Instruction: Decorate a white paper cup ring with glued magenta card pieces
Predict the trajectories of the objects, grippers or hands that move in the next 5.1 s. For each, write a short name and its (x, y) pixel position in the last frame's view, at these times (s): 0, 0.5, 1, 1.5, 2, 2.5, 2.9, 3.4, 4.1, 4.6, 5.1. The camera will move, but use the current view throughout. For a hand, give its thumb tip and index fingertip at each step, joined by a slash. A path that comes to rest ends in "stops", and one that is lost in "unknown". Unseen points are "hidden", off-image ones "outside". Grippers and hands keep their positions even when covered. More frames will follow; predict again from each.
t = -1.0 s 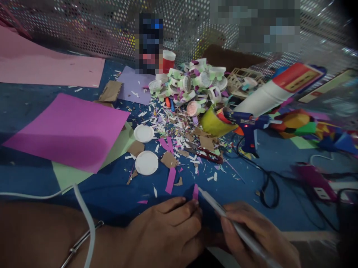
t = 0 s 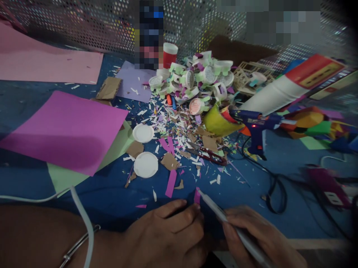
white gel pen: (236, 232) (238, 232) (238, 232) (237, 233) (237, 233) (242, 233) (255, 244) (226, 236) (222, 236) stops
magenta card strip: (171, 184) (171, 184) (171, 184) (171, 184) (171, 184) (171, 184) (171, 184) (177, 189) stops
left hand: (205, 253)/(208, 239) (202, 253)/(206, 238) (203, 253)/(205, 239) (204, 252)/(205, 240) (205, 253)/(204, 239) (203, 254)/(205, 240) (201, 259)/(208, 240) (178, 246)/(183, 218) (173, 242)/(178, 218) (182, 251)/(184, 224) (183, 250)/(184, 222)
right hand: (228, 225)/(227, 220) (227, 223)/(224, 221) (229, 225)/(224, 226) (230, 227)/(228, 223) (229, 227)/(227, 225) (239, 231)/(236, 227) (237, 223)/(238, 225) (207, 213)/(207, 213) (204, 213)/(204, 211) stops

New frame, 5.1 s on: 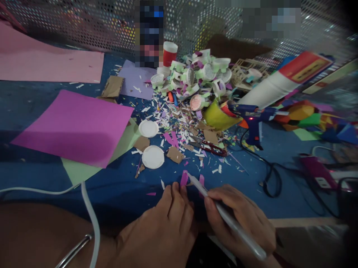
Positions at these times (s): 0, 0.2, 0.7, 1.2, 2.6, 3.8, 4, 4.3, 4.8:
white gel pen: (226, 217) (227, 217) (230, 220) (230, 221) (215, 177) stops
small brown cardboard piece: (175, 155) (175, 155) (175, 155) (175, 155) (175, 155) (193, 147) (199, 155) (201, 151) (196, 143)
left hand: (192, 229)/(191, 207) (192, 228)/(192, 205) (191, 227)/(192, 202) (189, 229)/(193, 204) (171, 144)/(171, 142) (186, 151)/(194, 153) (194, 153)/(203, 157) (195, 157)/(202, 162) (201, 154)/(197, 149)
right hand: (211, 196)/(208, 196) (213, 196)/(208, 197) (213, 199)/(211, 199) (212, 199)/(209, 198) (226, 176)/(213, 167) (202, 147)/(195, 146) (208, 148)/(201, 148) (208, 156)/(204, 152) (211, 147)/(209, 145)

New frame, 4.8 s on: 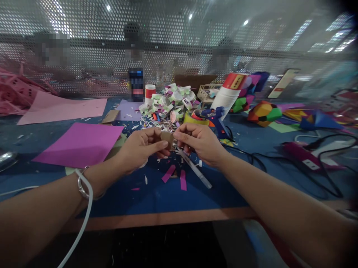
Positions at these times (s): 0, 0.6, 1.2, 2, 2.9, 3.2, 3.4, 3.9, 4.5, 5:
small brown cardboard piece: (167, 138) (164, 142) (155, 137) (156, 136) (168, 129) (169, 135) stops
brown cardboard scrap: hidden hidden hidden (188, 138) (177, 129) (176, 135) (176, 133) (175, 136) stops
left hand: (169, 144)/(168, 143) (165, 142)/(160, 147) (164, 137)/(159, 140) (162, 136)/(161, 138) (171, 129)/(167, 132) (172, 134)/(169, 139) (172, 134)/(169, 139) (173, 136)/(171, 141) (169, 136)/(169, 136) (170, 136)/(171, 135)
right hand: (172, 135)/(176, 138) (173, 136)/(175, 140) (188, 149)/(189, 149) (189, 136)/(190, 136) (178, 135)/(176, 134) (175, 137)/(175, 137) (175, 139)/(176, 138) (174, 141)/(176, 140) (174, 139)/(174, 139) (174, 138)/(176, 142)

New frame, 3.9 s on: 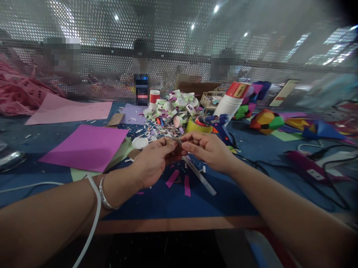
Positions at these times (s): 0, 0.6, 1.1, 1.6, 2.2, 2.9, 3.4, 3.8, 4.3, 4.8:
right hand: (180, 146)/(181, 145) (180, 144)/(179, 144) (180, 144)/(181, 147) (179, 144)/(182, 148) (180, 145)/(182, 149) stops

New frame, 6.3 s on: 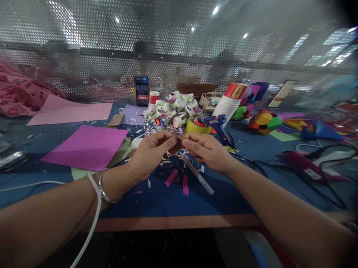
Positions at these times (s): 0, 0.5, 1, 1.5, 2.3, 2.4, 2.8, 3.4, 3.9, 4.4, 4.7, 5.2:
left hand: (179, 138)/(178, 144) (180, 136)/(177, 143) (179, 138)/(176, 145) (185, 143)/(180, 144) (184, 143)/(180, 147) (183, 142)/(179, 147) (181, 139)/(177, 144) (182, 139)/(178, 144) (181, 137)/(178, 144) (180, 137)/(177, 145) (180, 138)/(172, 149) (179, 140)/(173, 149)

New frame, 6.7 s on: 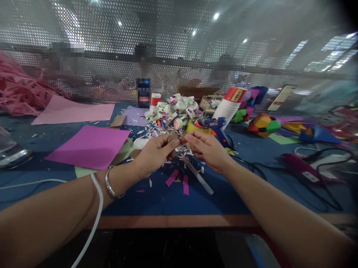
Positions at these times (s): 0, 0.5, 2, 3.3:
left hand: (181, 140)/(178, 149) (173, 135)/(174, 141) (182, 140)/(177, 146) (170, 131)/(169, 134)
right hand: (185, 135)/(186, 144) (185, 141)/(191, 143) (180, 143)/(183, 147) (187, 133)/(186, 141)

